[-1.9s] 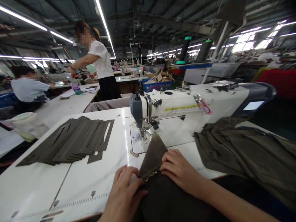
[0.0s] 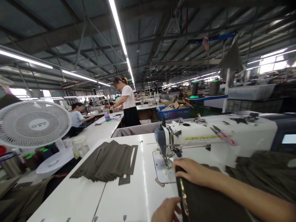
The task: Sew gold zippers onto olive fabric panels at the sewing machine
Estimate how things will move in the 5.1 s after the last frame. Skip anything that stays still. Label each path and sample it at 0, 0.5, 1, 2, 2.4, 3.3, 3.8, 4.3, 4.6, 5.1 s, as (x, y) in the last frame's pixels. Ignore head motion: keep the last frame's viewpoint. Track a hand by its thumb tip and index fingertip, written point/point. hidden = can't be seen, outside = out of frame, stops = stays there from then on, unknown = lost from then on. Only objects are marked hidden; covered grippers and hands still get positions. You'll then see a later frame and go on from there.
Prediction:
olive fabric panel with gold zipper: (203, 197) (202, 202) (204, 196) (198, 188) (196, 190) (181, 171) (186, 181) (185, 182) (196, 184) (196, 192)
left hand: outside/(182, 198) outside/(175, 176) (188, 213)/(175, 169) (189, 208)/(172, 166) (189, 208)/(173, 167) unknown
right hand: (176, 171)/(174, 172) (199, 169)/(203, 174) (199, 162)/(198, 156) (196, 162)/(191, 159) (206, 183)/(206, 172) (183, 177)/(176, 160) (203, 180)/(196, 171) unknown

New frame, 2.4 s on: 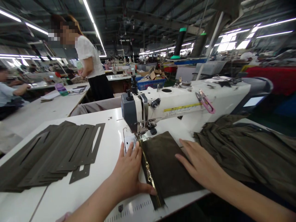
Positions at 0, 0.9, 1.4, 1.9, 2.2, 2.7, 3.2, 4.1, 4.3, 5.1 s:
olive fabric panel with gold zipper: (166, 168) (152, 157) (156, 159) (156, 160) (168, 163) (166, 170) (167, 170) (165, 166) (167, 166) (168, 176)
right hand: (176, 157)/(177, 145) (155, 166)/(148, 142) (175, 155)/(168, 147) unknown

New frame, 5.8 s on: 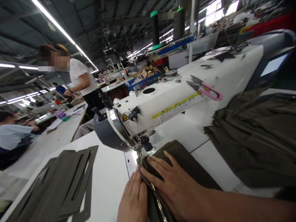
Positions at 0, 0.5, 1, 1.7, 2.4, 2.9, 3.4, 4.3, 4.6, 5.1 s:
olive fabric panel with gold zipper: (180, 182) (179, 169) (179, 172) (176, 180) (169, 162) (170, 159) (170, 163) (175, 171) (177, 170) (174, 163)
slotted olive zipper facing strip: (152, 194) (150, 178) (153, 182) (152, 194) (151, 176) (152, 174) (151, 178) (153, 186) (154, 184) (151, 175)
right hand: (155, 191)/(141, 171) (152, 188)/(142, 167) (157, 183)/(147, 165) (161, 191)/(141, 177) (158, 174)/(139, 162) (158, 174)/(140, 162) (158, 173)/(140, 159) (171, 219)/(159, 213) (172, 221)/(158, 217) (163, 202)/(151, 198)

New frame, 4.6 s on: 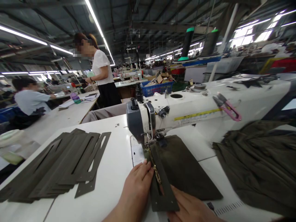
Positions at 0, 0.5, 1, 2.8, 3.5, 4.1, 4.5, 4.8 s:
olive fabric panel with gold zipper: (183, 170) (181, 163) (176, 155) (174, 154) (172, 155) (174, 152) (170, 149) (169, 146)
slotted olive zipper facing strip: (159, 176) (157, 168) (154, 158) (155, 156) (153, 161) (154, 158) (153, 154) (152, 151)
left hand: (151, 176)/(156, 169) (150, 167)/(154, 162) (150, 158)/(153, 154) (154, 178)/(157, 181) (148, 178)/(157, 171) (150, 167)/(155, 166) (147, 159)/(152, 159) (147, 156)/(150, 155)
right hand: (171, 210)/(157, 204) (165, 192)/(153, 187) (159, 174)/(154, 177) (158, 141)/(158, 144) (163, 187)/(151, 181) (160, 173)/(151, 175) (157, 163)/(149, 167) (157, 158)/(148, 162)

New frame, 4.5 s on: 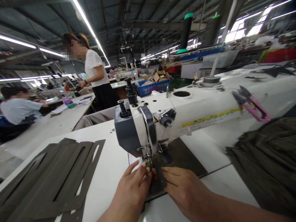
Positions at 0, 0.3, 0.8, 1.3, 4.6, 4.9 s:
olive fabric panel with gold zipper: (176, 162) (175, 159) (172, 159) (172, 153) (200, 186) (197, 201)
slotted olive zipper facing strip: (155, 170) (154, 166) (153, 166) (151, 162) (171, 157) (171, 158)
left hand: (147, 179)/(154, 176) (148, 173)/(152, 170) (145, 182)/(151, 178) (144, 169)/(148, 168) outside/(208, 193) (148, 180)/(152, 174)
right hand: (162, 185)/(151, 189) (160, 177)/(149, 182) (165, 180)/(158, 185) (162, 171)/(157, 179) unknown

